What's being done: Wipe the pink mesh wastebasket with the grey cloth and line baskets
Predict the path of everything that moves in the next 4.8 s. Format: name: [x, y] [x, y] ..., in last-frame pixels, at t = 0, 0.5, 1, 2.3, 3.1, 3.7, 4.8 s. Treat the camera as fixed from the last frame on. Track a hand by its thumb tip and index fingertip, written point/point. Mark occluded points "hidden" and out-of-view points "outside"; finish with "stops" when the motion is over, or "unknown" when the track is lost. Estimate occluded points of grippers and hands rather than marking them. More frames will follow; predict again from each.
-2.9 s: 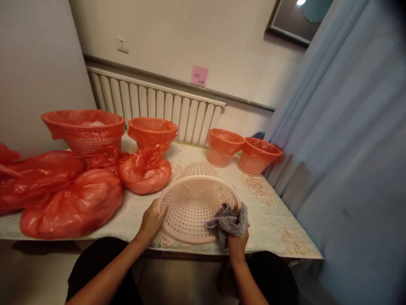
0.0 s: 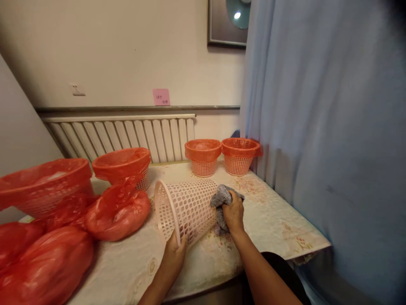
pink mesh wastebasket: [188, 210] [188, 207] [187, 213] [188, 215] [193, 217] [197, 210] [199, 210]
grey cloth: [223, 203] [197, 209] [217, 203] [226, 207] [214, 210] [183, 232] [197, 225]
left hand: [188, 232]/[189, 225] [188, 234]/[190, 228] [189, 241]/[192, 237] [187, 239]/[186, 224] [195, 250]/[199, 243] [194, 255]/[200, 258] [200, 244]/[205, 228]
right hand: [226, 202]/[227, 190] [199, 218]/[198, 201] [219, 200]/[217, 190] [232, 200]/[229, 194] [220, 204]/[216, 195] [190, 230]/[185, 213] [202, 221]/[197, 209]

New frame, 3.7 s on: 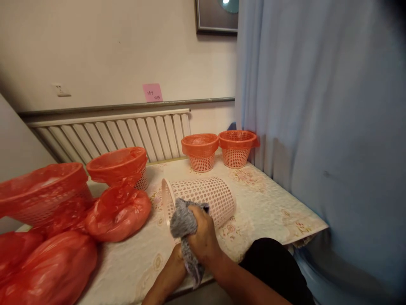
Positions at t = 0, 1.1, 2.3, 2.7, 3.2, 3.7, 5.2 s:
pink mesh wastebasket: [198, 205] [200, 204] [198, 213] [197, 215] [195, 213] [194, 212] [200, 202]
grey cloth: [185, 227] [198, 220] [203, 211] [234, 200] [230, 203] [229, 203] [182, 229]
left hand: [198, 248]/[203, 251] [203, 238]/[207, 221] [198, 265]/[210, 246] [199, 268]/[210, 243] [198, 240]/[201, 217] [198, 242]/[202, 218] [188, 244]/[188, 249]
right hand: [191, 225]/[185, 209] [203, 215]/[197, 204] [208, 209]/[202, 196] [239, 192]/[237, 187] [236, 195]/[233, 190] [233, 196]/[231, 191] [185, 235]/[185, 221]

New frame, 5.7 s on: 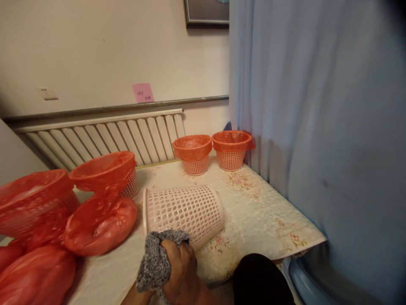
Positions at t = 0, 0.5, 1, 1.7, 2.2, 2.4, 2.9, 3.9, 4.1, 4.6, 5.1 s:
pink mesh wastebasket: [182, 215] [182, 215] [182, 217] [183, 218] [183, 218] [183, 218] [183, 217] [178, 228] stops
grey cloth: [156, 258] [156, 259] [157, 261] [157, 264] [156, 264] [156, 264] [156, 264] [190, 224] [212, 209] [186, 230] [199, 217]
left hand: [164, 267]/[164, 252] [165, 263]/[165, 246] [169, 266]/[169, 250] [167, 266]/[168, 250] [167, 267]/[167, 253] [167, 268]/[170, 256] [165, 266]/[169, 256] [161, 286]/[177, 259] [160, 291]/[178, 259] [164, 288]/[180, 257] [162, 291]/[178, 261]
right hand: [158, 266]/[160, 246] [158, 269]/[160, 247] [157, 267]/[161, 246] [156, 268]/[160, 249] [156, 269]/[160, 248] [156, 270]/[159, 249] [156, 270]/[160, 247] [197, 215]/[192, 204] [216, 197]/[214, 193] [190, 221]/[187, 210] [204, 206]/[201, 199]

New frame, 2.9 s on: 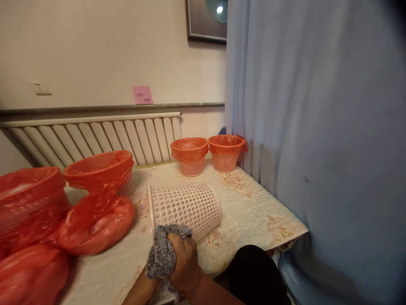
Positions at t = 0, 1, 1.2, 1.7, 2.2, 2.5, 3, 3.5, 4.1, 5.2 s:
pink mesh wastebasket: [184, 212] [180, 221] [182, 222] [181, 219] [180, 221] [180, 223] [181, 215] [182, 223] [186, 214] [182, 213]
grey cloth: [163, 250] [192, 217] [211, 204] [188, 221] [199, 210] [213, 204] [176, 231] [216, 202] [170, 236] [174, 228]
left hand: [168, 256]/[170, 249] [165, 273]/[179, 250] [164, 278]/[180, 250] [168, 276]/[182, 248] [165, 279]/[180, 252] [172, 273]/[183, 251] [181, 250]/[186, 232] [175, 269]/[185, 243] [175, 265]/[184, 246] [181, 248]/[185, 234]
right hand: [163, 255]/[165, 236] [198, 208]/[193, 198] [215, 193]/[213, 190] [192, 213]/[189, 203] [205, 200]/[201, 194] [218, 192]/[217, 191] [180, 225]/[176, 213] [220, 191]/[219, 189] [177, 234]/[170, 220] [178, 224]/[175, 212]

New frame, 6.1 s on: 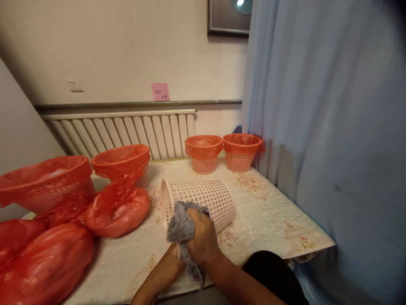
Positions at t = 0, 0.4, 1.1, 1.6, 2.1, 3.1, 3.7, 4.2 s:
pink mesh wastebasket: [198, 208] [193, 218] [195, 211] [194, 215] [198, 209] [194, 211] [193, 218] [196, 216]
grey cloth: [183, 230] [223, 202] [200, 216] [229, 202] [184, 231] [199, 218] [229, 201] [196, 222]
left hand: [193, 256]/[203, 241] [184, 269]/[197, 246] [196, 245]/[201, 221] [189, 261]/[199, 238] [191, 263]/[200, 246] [197, 245]/[202, 228] [193, 266]/[203, 242] [193, 269]/[201, 247]
right hand: [189, 227]/[186, 215] [227, 192]/[225, 190] [205, 211]/[200, 201] [233, 191]/[231, 189] [190, 228]/[186, 215] [202, 214]/[199, 205] [234, 191]/[233, 189] [201, 216]/[195, 204]

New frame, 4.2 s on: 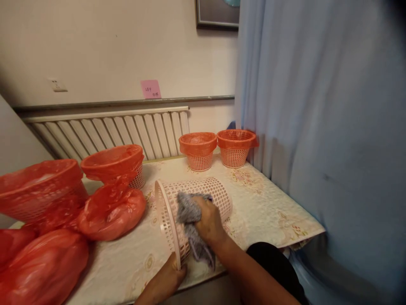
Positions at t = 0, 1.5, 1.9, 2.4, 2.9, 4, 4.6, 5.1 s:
grey cloth: [191, 219] [221, 199] [180, 228] [223, 198] [206, 210] [179, 228] [217, 202] [179, 228]
left hand: [190, 266]/[198, 244] [190, 258]/[200, 237] [194, 260]/[200, 244] [191, 267]/[196, 238] [192, 236]/[193, 214] [193, 262]/[201, 244] [188, 236]/[188, 215] [194, 243]/[198, 224]
right hand: [196, 214]/[190, 202] [226, 189]/[224, 187] [186, 227]/[180, 215] [228, 188]/[227, 187] [209, 201]/[206, 193] [187, 226]/[180, 214] [222, 192]/[219, 190] [185, 226]/[182, 215]

